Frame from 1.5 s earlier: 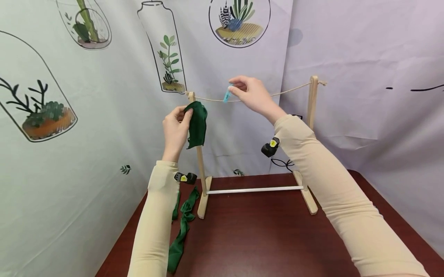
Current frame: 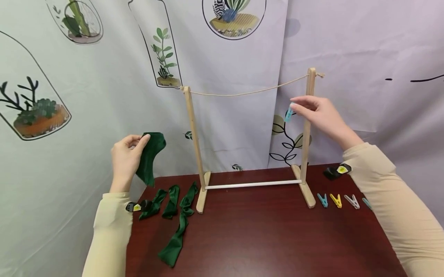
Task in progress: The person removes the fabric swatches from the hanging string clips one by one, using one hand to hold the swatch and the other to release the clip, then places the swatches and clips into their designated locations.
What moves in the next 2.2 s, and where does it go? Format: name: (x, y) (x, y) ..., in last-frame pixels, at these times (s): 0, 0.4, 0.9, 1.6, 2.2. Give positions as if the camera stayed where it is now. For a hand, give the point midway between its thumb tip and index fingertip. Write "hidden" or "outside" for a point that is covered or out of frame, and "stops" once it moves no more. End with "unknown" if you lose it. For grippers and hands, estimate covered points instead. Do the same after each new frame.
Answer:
dark green fabric swatch: (149, 156) (131, 178) (126, 204) (135, 232) (145, 239)
light blue clothespin: (289, 113) (309, 127) (326, 150) (350, 169) (352, 179)
left hand: (140, 138) (124, 159) (120, 186) (131, 213) (139, 223)
right hand: (290, 102) (311, 116) (326, 140) (350, 161) (351, 170)

